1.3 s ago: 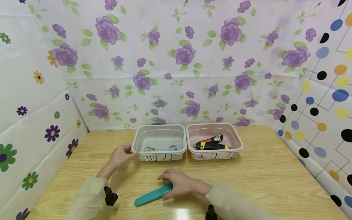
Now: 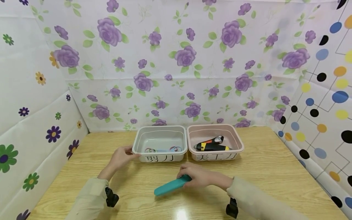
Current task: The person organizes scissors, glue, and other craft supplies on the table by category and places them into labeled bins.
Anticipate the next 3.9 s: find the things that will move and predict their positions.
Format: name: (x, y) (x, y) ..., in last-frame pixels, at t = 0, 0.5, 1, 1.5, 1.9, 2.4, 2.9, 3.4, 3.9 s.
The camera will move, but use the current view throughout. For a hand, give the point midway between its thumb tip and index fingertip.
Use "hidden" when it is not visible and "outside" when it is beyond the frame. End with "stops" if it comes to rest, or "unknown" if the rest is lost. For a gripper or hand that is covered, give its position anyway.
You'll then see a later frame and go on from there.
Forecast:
teal utility knife: (173, 185) (187, 171) (195, 161) (202, 148) (208, 142) (209, 140) (208, 140) (210, 141) (212, 147)
right hand: (177, 181) (190, 169) (198, 159) (205, 147) (211, 141) stops

